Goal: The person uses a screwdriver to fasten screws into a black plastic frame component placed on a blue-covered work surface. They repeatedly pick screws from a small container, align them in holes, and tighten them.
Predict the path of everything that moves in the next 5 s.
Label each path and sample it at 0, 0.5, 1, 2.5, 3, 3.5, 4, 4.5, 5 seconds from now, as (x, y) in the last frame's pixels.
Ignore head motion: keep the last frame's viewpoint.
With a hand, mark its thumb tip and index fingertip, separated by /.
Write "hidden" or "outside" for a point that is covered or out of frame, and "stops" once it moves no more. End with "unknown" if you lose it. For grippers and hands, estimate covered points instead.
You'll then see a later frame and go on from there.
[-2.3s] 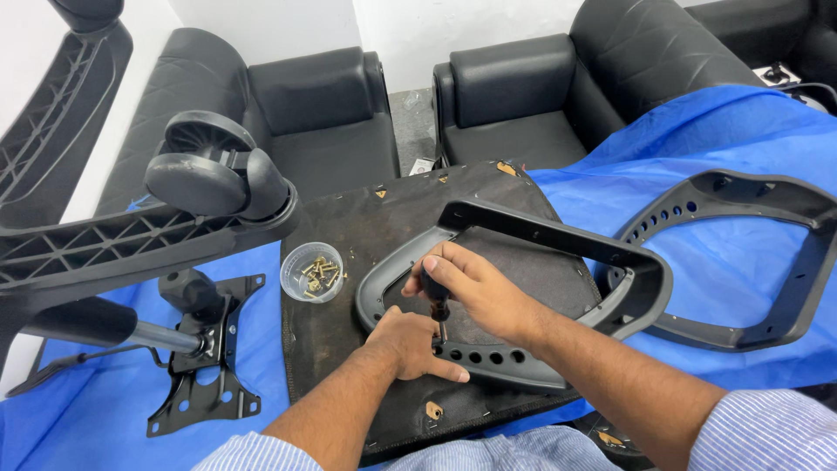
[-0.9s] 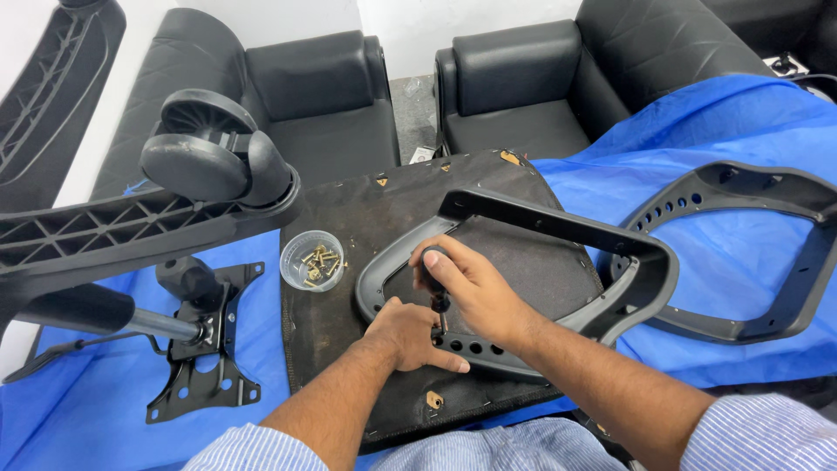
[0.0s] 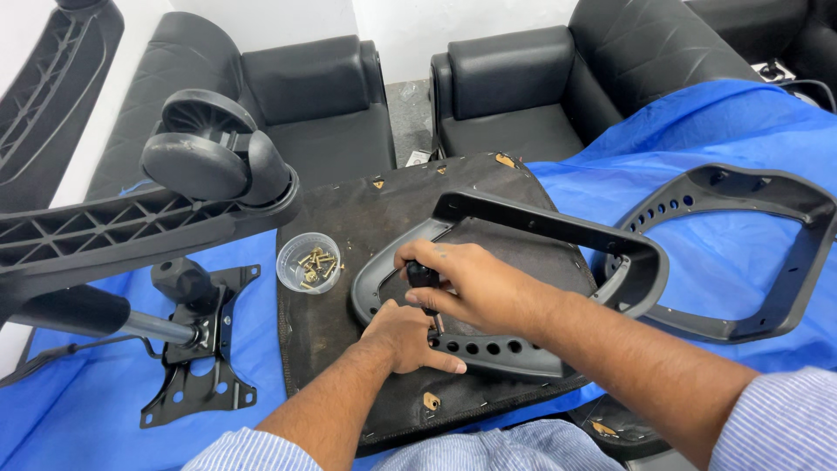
black-handled screwdriver: (428, 290) (432, 289) (421, 287) (434, 286) (516, 252) (539, 244) (541, 227) (501, 235) (452, 259)
black plastic armrest frame: (513, 284) (510, 282) (506, 282) (505, 274) (496, 272) (500, 264) (455, 242) (461, 238) (461, 238)
left hand: (465, 378)/(428, 344) (465, 376)/(429, 334) (465, 377)/(434, 329) (465, 366)/(427, 329) (468, 362)/(434, 325) (470, 353)/(439, 321) (499, 313)/(460, 307) (329, 265)/(309, 268) (317, 293)/(303, 291)
right hand: (409, 302)/(399, 264) (423, 300)/(396, 247) (403, 306)/(397, 251) (429, 300)/(420, 237) (509, 258)/(547, 191) (536, 242)/(582, 182) (540, 228)/(585, 168) (509, 227)/(537, 212) (477, 292)/(477, 253)

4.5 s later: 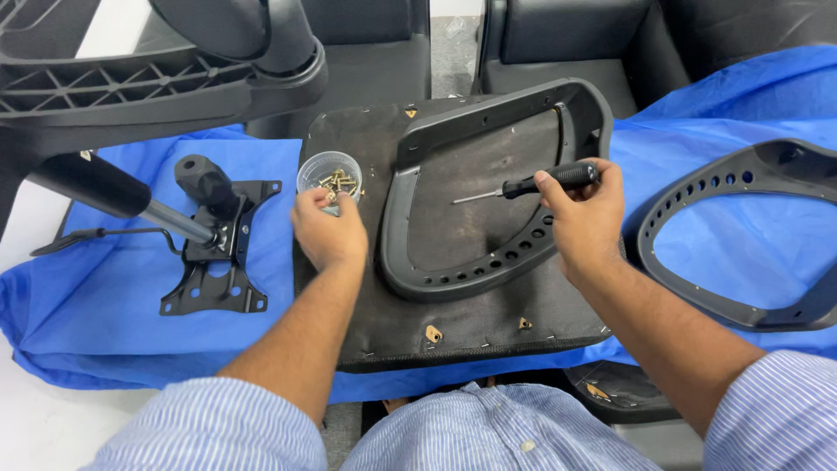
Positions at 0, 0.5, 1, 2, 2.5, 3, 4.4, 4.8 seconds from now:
black-handled screwdriver: (530, 184) (474, 205) (459, 193) stops
clear plastic container of screws: (330, 181) (324, 201) (334, 245) (320, 251) (321, 271) (319, 265) (325, 263) (326, 264)
left hand: (346, 194)/(325, 194) (329, 223)/(315, 219) (335, 272)/(336, 278) (332, 269)/(327, 269) (324, 270)/(321, 270) (322, 269)/(320, 267) stops
right hand: (540, 177)/(573, 166) (492, 243)/(500, 203) (404, 276)/(407, 247) (394, 256)/(398, 240) (379, 300)/(364, 280) (383, 308)/(361, 284) (387, 290)/(372, 283) (386, 295)/(374, 289)

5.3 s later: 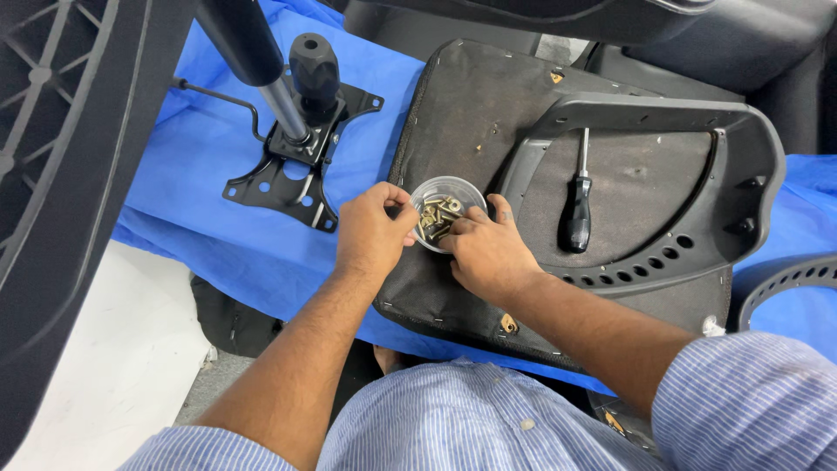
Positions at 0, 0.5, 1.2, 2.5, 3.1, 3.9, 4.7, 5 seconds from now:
black plastic armrest frame: (634, 191) (634, 191) (634, 191) (634, 191) (634, 191) (634, 191) (610, 206) (608, 208)
clear plastic container of screws: (446, 213) (446, 216) (448, 215) (447, 210) (449, 196) stops
left hand: (414, 211)/(410, 205) (416, 211)/(410, 204) (418, 211)/(413, 205) (412, 209)/(406, 206) (414, 234)/(408, 227) (533, 259)/(525, 238) (539, 319)/(514, 277) (579, 346)/(544, 306)
right hand: (462, 265)/(448, 247) (451, 271)/(444, 254) (442, 272)/(436, 240) (442, 253)/(439, 245) (486, 221)/(486, 213) (566, 234)/(533, 246) (622, 275)/(619, 296) (639, 282)/(643, 289)

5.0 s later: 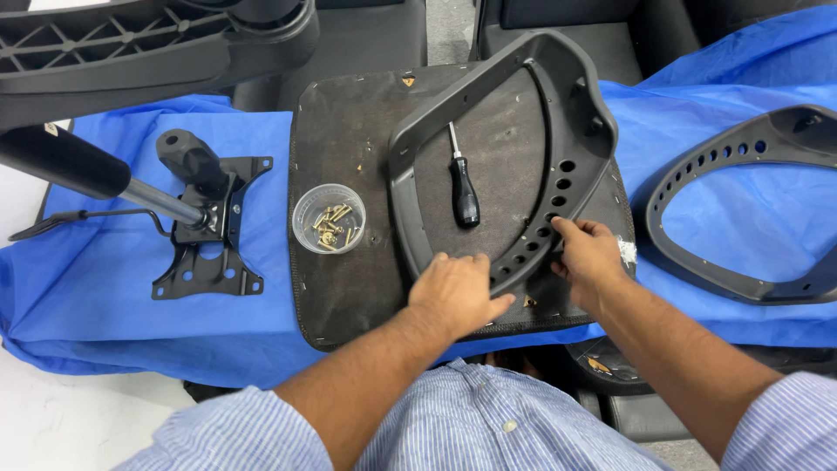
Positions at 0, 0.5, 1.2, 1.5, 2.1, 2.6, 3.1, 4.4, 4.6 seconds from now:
small metal screw: hidden hidden hidden (533, 204) (500, 250) (472, 289) (470, 290) (478, 283) (481, 285)
left hand: (513, 301)/(476, 278) (523, 310)/(482, 287) (480, 280)/(451, 248) (439, 261)/(412, 263) (463, 287)/(466, 292) (466, 287)/(462, 288) (462, 286)/(464, 288) (457, 280)/(458, 279) (458, 281)/(457, 280)
right hand: (555, 220)/(566, 224) (601, 191)/(597, 193) (557, 182)/(557, 197) (541, 194)/(526, 204) (497, 266)/(494, 263) (481, 291)/(475, 284) (475, 290)/(472, 284) (483, 286)/(474, 278) (487, 287)/(482, 283)

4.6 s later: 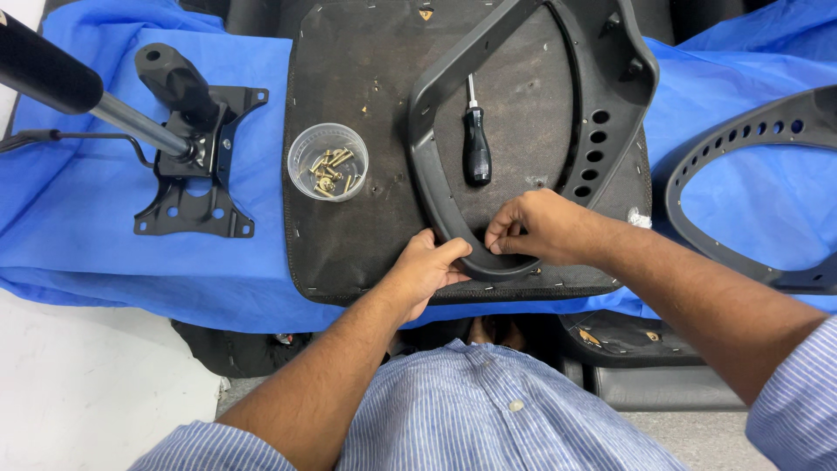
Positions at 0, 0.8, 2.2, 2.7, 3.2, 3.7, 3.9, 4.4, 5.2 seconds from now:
black-handled screwdriver: (475, 130) (475, 130) (483, 130) (564, 104) (525, 126) (500, 137) (499, 138) (499, 138) (466, 142)
black plastic armrest frame: (530, 120) (527, 118) (537, 116) (510, 101) (509, 105) (513, 108) (514, 107) (513, 106) (511, 115)
small metal screw: (492, 249) hidden (453, 226) stops
left hand: (468, 243)/(466, 242) (468, 245)/(465, 241) (472, 245)/(469, 240) (426, 211)/(431, 209) (433, 221)/(433, 213) (436, 221)/(431, 211) (438, 217)/(428, 211) (441, 219)/(429, 212) (440, 223)/(434, 216)
right hand: (498, 252)/(493, 248) (490, 256)/(495, 246) (486, 170)/(518, 189) (621, 75)/(626, 70) (567, 72)/(572, 54) (515, 105)/(523, 80) (510, 112)/(518, 78) (508, 111)/(517, 82) (472, 117)/(475, 87)

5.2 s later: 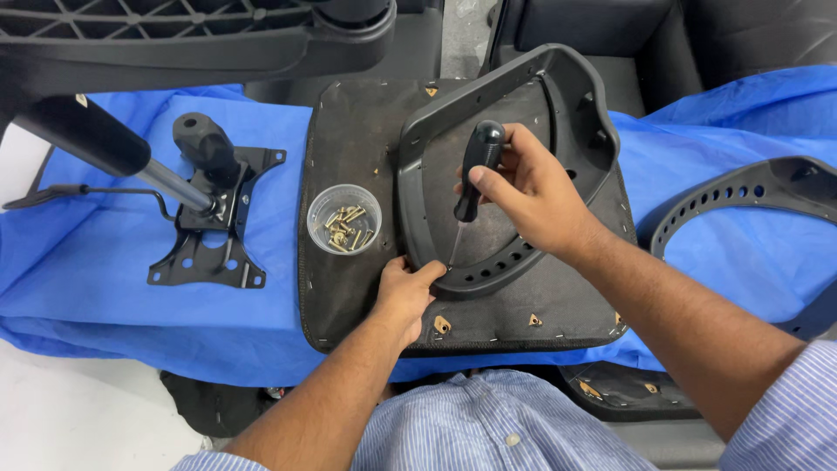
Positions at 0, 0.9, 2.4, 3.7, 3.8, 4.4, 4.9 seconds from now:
black-handled screwdriver: (471, 194) (483, 200) (487, 203) (483, 209) (484, 209) (479, 216) (472, 225)
left hand: (443, 266)/(436, 260) (459, 270)/(440, 270) (480, 300)/(452, 263) (483, 304)/(451, 259) (482, 305)/(451, 261) (481, 312)/(451, 282) (484, 310)/(458, 278)
right hand: (475, 173)/(477, 148) (481, 187)/(479, 165) (500, 169)/(486, 170) (497, 155)/(481, 174) (496, 157)/(482, 174) (496, 159)/(459, 184) (467, 183)/(447, 205)

